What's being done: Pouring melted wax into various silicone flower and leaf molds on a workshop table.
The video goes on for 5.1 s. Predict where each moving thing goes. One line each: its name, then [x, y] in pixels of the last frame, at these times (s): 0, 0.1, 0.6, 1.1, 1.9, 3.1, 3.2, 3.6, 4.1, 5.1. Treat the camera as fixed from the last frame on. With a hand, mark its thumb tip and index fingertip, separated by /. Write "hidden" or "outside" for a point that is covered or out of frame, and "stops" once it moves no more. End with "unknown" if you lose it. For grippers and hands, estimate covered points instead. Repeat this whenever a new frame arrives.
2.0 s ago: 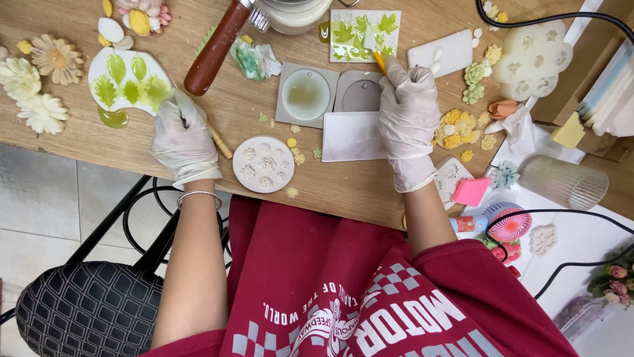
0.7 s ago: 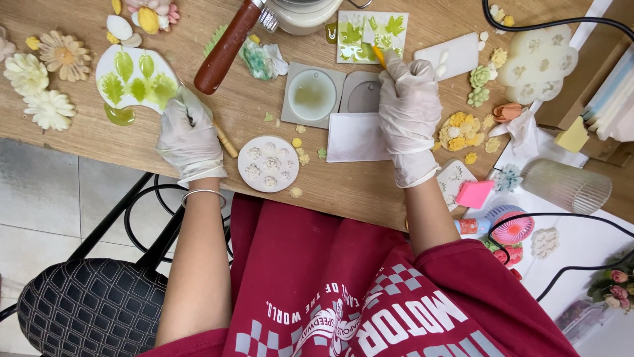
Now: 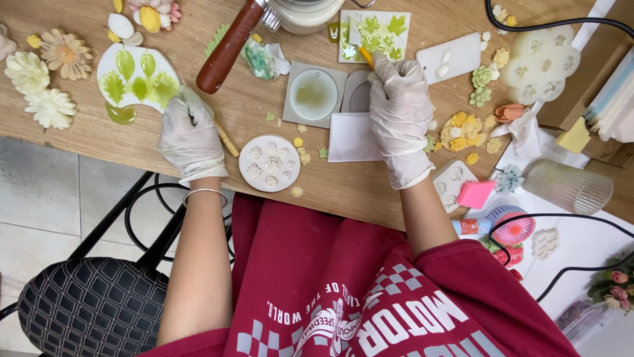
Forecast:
yellow-handled palette knife: [365, 54] [359, 57] [351, 62] [389, 72] [386, 72] [356, 67] [349, 69] [349, 66] [352, 60] [414, 76]
right hand: [371, 79]/[373, 54] [370, 79]/[372, 54] [363, 85]/[362, 60] [393, 93]/[401, 82] [391, 100]/[394, 76] [364, 93]/[363, 68] [361, 93]/[359, 69] [361, 89]/[361, 65] [365, 81]/[365, 59] [416, 104]/[425, 79]

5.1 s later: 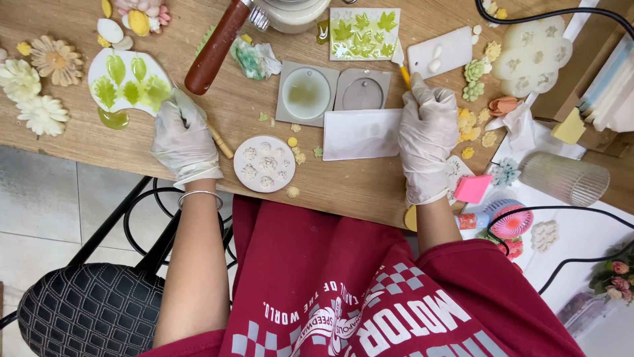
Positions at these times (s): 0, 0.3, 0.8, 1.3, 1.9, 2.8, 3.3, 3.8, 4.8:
yellow-handled palette knife: [404, 72] [397, 71] [379, 65] [337, 62] [328, 68] outside outside [482, 56] [471, 73]
metal spoon with wire handle: hidden hidden hidden hidden hidden hidden outside [400, 44] [398, 43]
right hand: [408, 100]/[415, 75] [403, 99]/[409, 75] [383, 89]/[387, 69] [346, 92]/[346, 63] [341, 97]/[341, 76] outside outside [441, 68]/[434, 55] [434, 75]/[435, 64]

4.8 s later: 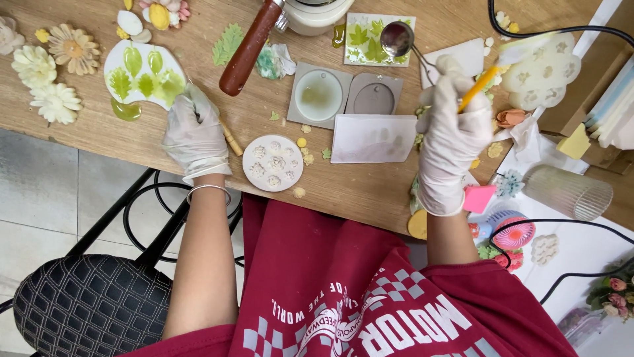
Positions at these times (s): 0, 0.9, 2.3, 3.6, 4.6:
yellow-handled palette knife: [485, 79] hidden [427, 107] [446, 131] [414, 134]
metal spoon with wire handle: [410, 50] hidden outside stops
folded white paper sheet: [373, 139] [373, 139] [373, 139] [373, 139] [377, 157]
right hand: [448, 80]/[450, 69] outside [426, 131]/[439, 109] [448, 161]/[444, 151] [399, 160]/[413, 156]

